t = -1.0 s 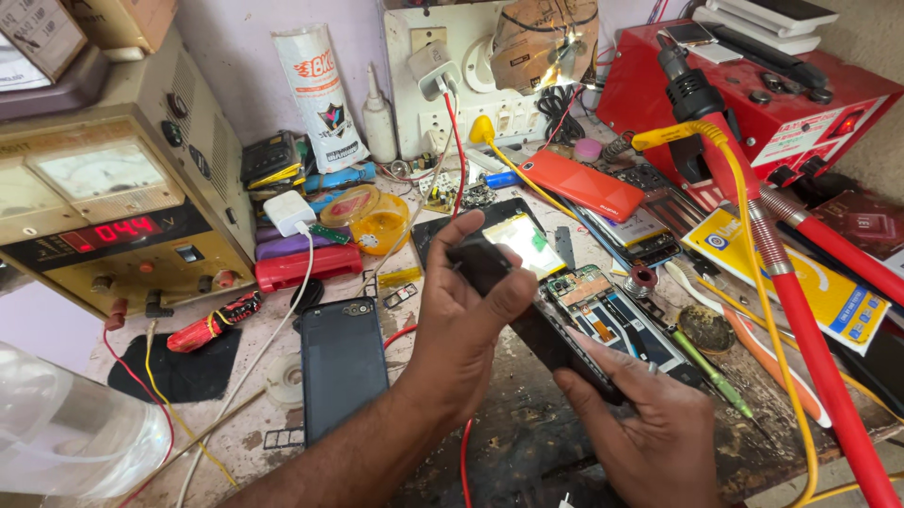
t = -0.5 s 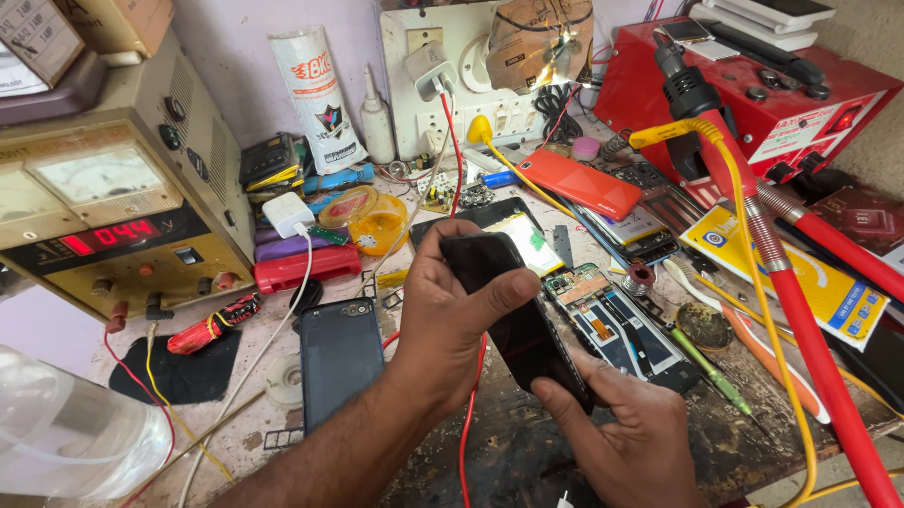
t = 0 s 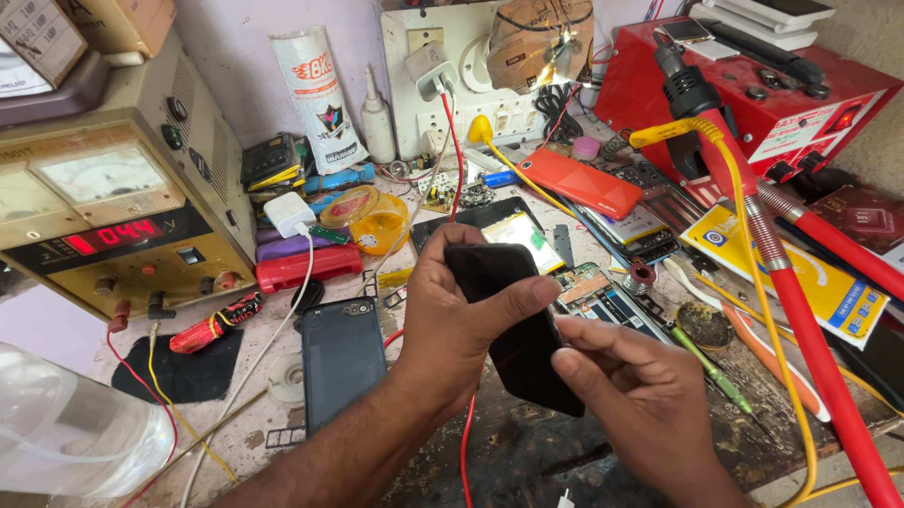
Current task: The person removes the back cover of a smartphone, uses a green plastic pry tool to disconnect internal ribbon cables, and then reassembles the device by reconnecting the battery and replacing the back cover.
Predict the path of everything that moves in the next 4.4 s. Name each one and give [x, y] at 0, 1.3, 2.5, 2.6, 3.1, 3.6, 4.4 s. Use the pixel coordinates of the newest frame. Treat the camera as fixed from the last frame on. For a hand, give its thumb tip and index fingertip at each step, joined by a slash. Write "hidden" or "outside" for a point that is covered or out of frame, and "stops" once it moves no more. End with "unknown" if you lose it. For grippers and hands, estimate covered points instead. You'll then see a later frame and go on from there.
left hand: [546, 286]/[489, 245] [501, 255]/[506, 234] [525, 260]/[495, 228] [524, 259]/[495, 227] [528, 263]/[503, 230] [528, 268]/[503, 236] [531, 269]/[503, 238]
right hand: [562, 361]/[558, 318] [535, 387]/[527, 322] [567, 300]/[553, 292] [572, 305]/[556, 293] [570, 312]/[559, 302] stops

